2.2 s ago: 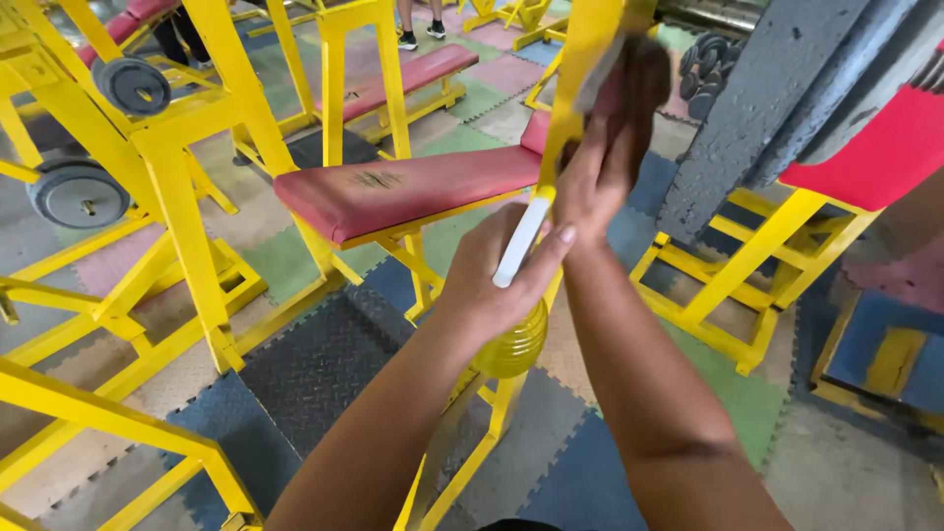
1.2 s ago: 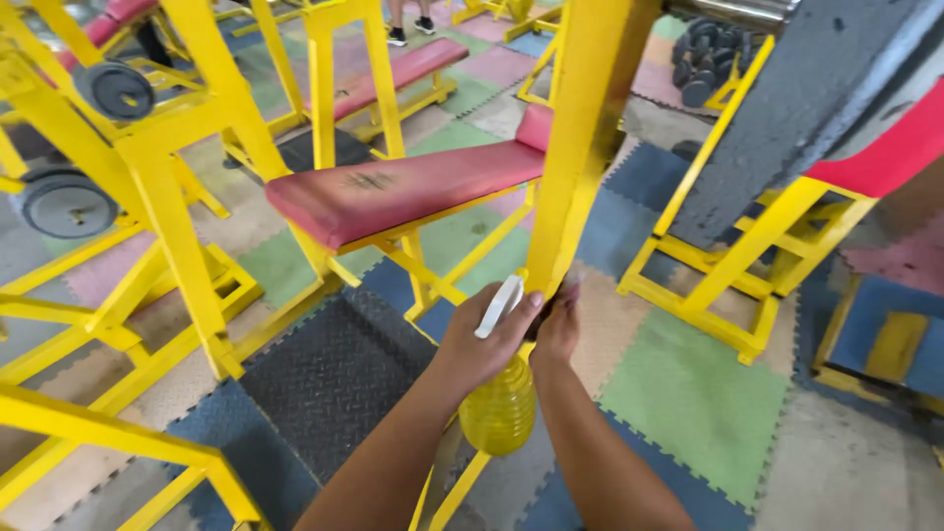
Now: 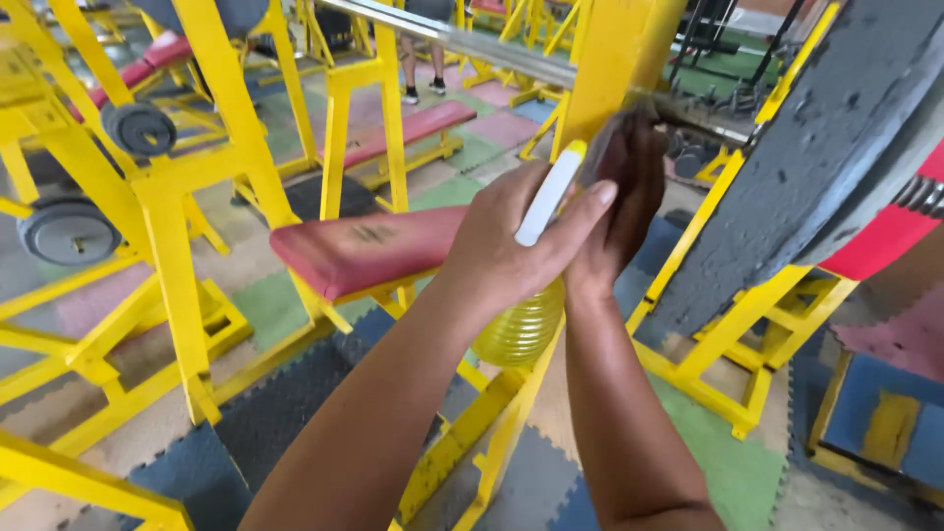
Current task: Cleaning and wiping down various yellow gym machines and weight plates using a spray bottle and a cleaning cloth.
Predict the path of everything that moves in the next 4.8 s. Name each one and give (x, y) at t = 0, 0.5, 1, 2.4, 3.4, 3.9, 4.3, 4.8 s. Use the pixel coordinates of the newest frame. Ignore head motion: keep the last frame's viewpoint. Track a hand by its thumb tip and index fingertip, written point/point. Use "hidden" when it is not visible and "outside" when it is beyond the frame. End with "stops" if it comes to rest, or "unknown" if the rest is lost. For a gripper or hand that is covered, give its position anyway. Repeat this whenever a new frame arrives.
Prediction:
yellow spray bottle with white trigger: (524, 295) (417, 173) (402, 288) (451, 394) (401, 416) (388, 438) (396, 446) (391, 476)
maroon and gray cleaning cloth: (631, 148) (590, 168) (552, 187) (552, 421) (508, 366) (466, 420) (566, 377) (545, 439)
left hand: (603, 192)/(564, 202) (493, 31)/(470, 62) (471, 208)/(458, 223) (497, 386)/(488, 372) (457, 406)/(444, 387) (435, 417)/(436, 406) (439, 419)/(437, 407) (424, 446)/(428, 430)
right hand: (603, 172)/(624, 132) outside (516, 206)/(528, 193) (561, 420)/(552, 413) (506, 383)/(506, 372) (473, 457)/(461, 437) (570, 387)/(579, 373) (531, 428)/(536, 423)

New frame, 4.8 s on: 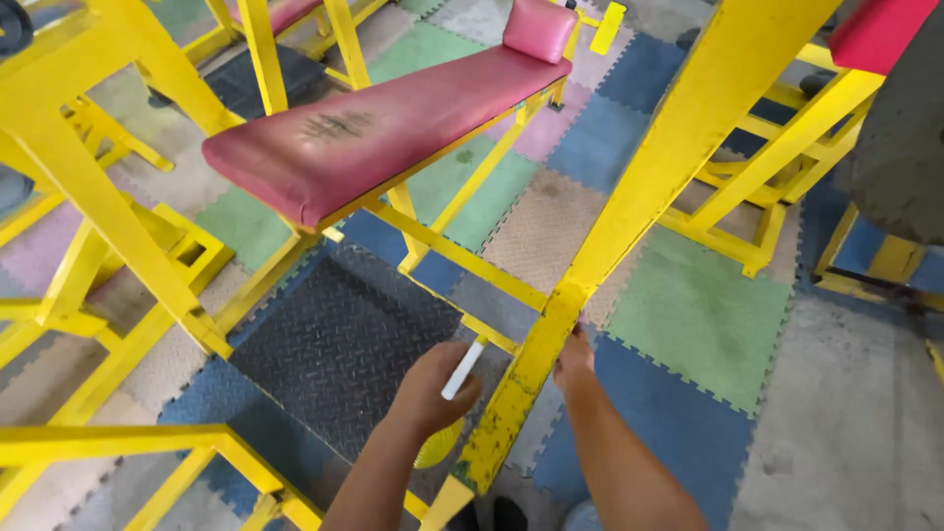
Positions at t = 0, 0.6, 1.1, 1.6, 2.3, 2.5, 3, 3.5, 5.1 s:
yellow spray bottle with white trigger: (445, 416) (390, 457) (391, 474) (424, 444) (425, 362) (438, 336) (454, 269) (497, 152) (525, 59)
maroon and gray cleaning cloth: (578, 330) (521, 313) (515, 294) (516, 305) (512, 266) (528, 278) (512, 210) outside hidden
left hand: (474, 379)/(474, 361) (421, 408)/(416, 388) (420, 425)/(417, 402) (450, 398)/(449, 374) (460, 324)/(460, 311) (477, 308)/(482, 290) (501, 234)/(513, 220) (563, 84)/(577, 62) outside
right hand: (564, 323)/(567, 315) (529, 357)/(517, 343) (534, 325)/(511, 316) (546, 344)/(516, 321) (539, 284)/(521, 263) (544, 307)/(532, 277) (536, 240)/(506, 228) outside unknown

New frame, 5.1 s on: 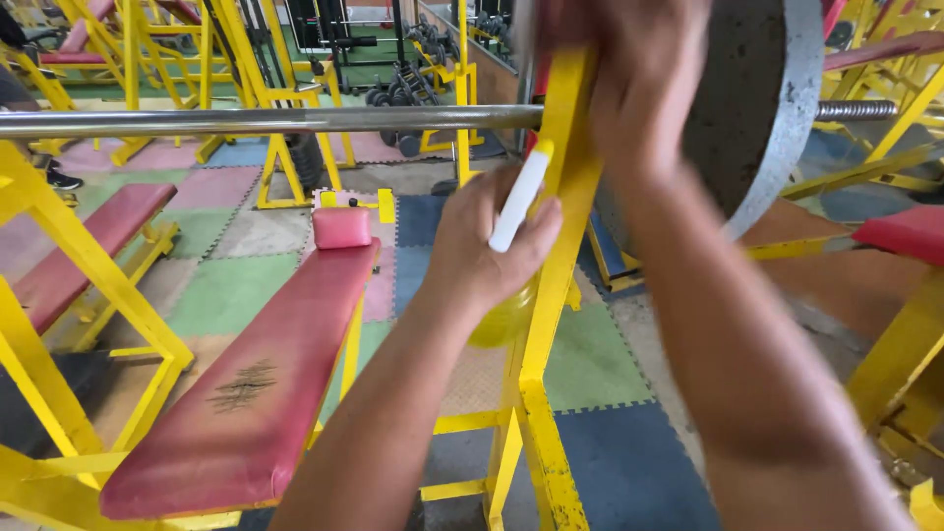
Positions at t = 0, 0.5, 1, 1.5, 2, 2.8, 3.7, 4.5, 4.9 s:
yellow spray bottle with white trigger: (504, 288) (525, 271) (480, 316) (460, 422) (431, 492) outside outside outside outside
maroon and gray cleaning cloth: hidden (584, 171) (550, 258) (522, 330) (541, 327) (415, 457) (484, 463) (512, 484) (500, 490)
left hand: (552, 205)/(535, 195) (612, 184)/(553, 166) (543, 228)/(506, 219) (500, 338)/(481, 338) (456, 423)/(445, 425) (391, 515)/(384, 517) outside outside outside

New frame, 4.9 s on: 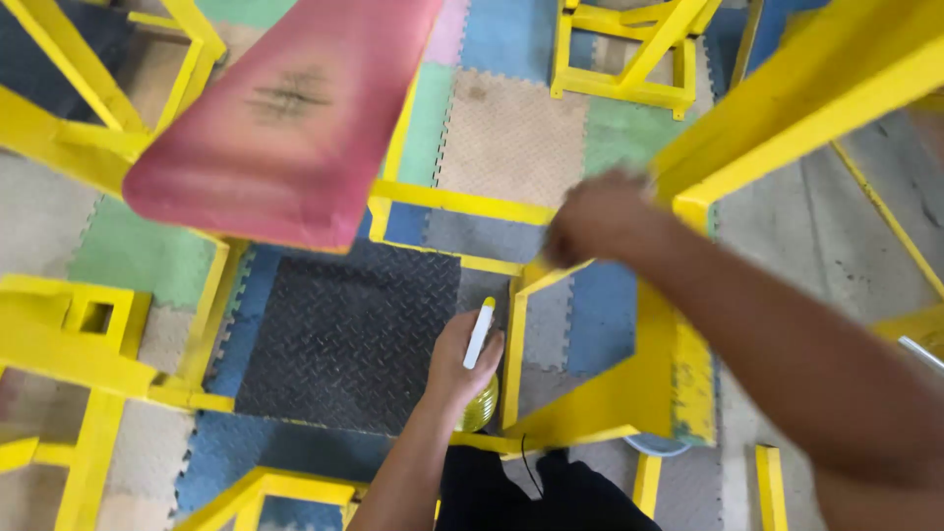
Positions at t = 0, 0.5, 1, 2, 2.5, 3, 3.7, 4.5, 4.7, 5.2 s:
yellow spray bottle with white trigger: (476, 386) (602, 431) (675, 474) (682, 484) (654, 508) outside outside outside outside outside
maroon and gray cleaning cloth: (575, 229) (679, 346) (696, 205) (630, 355) (631, 362) (701, 387) (618, 446) (580, 494) (526, 504) (484, 480)
left hand: (498, 336)/(492, 331) (612, 376)/(596, 350) (677, 412)/(654, 393) (672, 437)/(654, 410) (646, 460)/(629, 435) (618, 474)/(600, 457) outside outside outside (524, 526)/(515, 526)
right hand: (573, 263)/(574, 247) (687, 427)/(681, 408) (723, 238)/(716, 222) (629, 379)/(632, 362) (638, 389)/(622, 360) (690, 422)/(702, 413) (660, 494)/(610, 480) (631, 503)/(590, 498) (560, 512)/(531, 507) (513, 495)/(496, 486)

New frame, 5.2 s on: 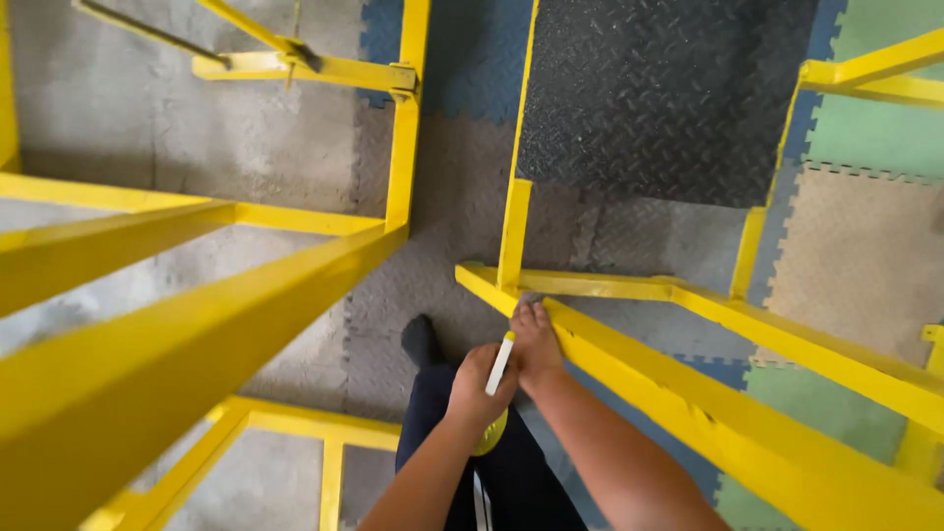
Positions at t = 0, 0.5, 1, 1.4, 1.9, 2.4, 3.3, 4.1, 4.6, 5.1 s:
yellow spray bottle with white trigger: (490, 413) (483, 386) (493, 361) (492, 405) outside hidden hidden hidden hidden hidden
maroon and gray cleaning cloth: (528, 302) (509, 291) (534, 226) (577, 309) (413, 313) hidden hidden hidden hidden hidden
left hand: (514, 370)/(511, 355) (494, 352)/(488, 334) (507, 332)/(502, 316) (508, 365)/(501, 343) (408, 521)/(374, 471) unknown
right hand: (513, 341)/(518, 317) (487, 313)/(491, 304) (534, 245)/(546, 220) (531, 305)/(543, 303) (429, 338)/(416, 300) unknown

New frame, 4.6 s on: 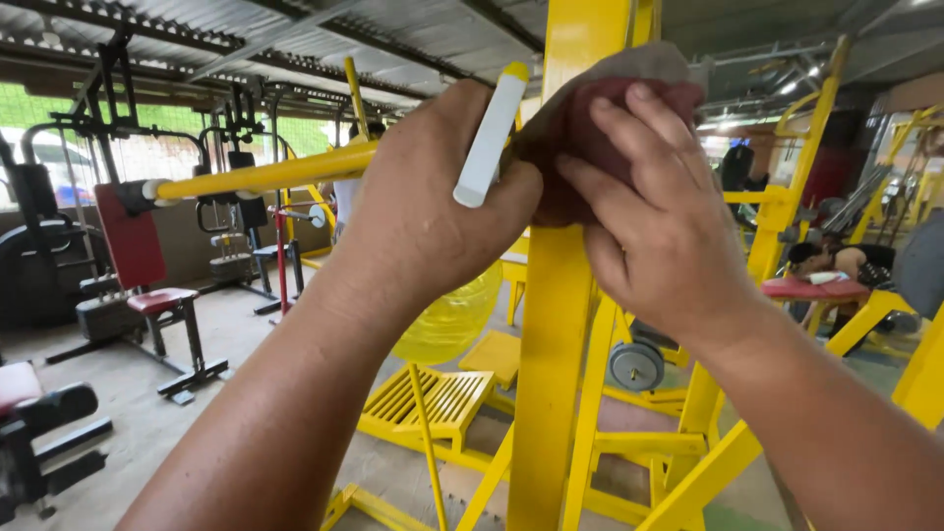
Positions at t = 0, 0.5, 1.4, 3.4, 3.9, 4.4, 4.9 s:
yellow spray bottle with white trigger: (454, 280) (452, 251) (422, 289) (474, 355) (497, 363) (497, 331) (467, 386)
maroon and gray cleaning cloth: (608, 130) (611, 139) (618, 156) hidden (646, 238) (642, 192) (581, 278)
left hand: (517, 168)/(502, 123) (531, 119)/(502, 79) (475, 236)/(491, 200) (511, 319)/(543, 302) (537, 327)/(553, 318) (534, 285)/(546, 276) (503, 368)/(516, 359)
right hand: (608, 197)/(576, 144) outside (638, 236)/(591, 186) unknown

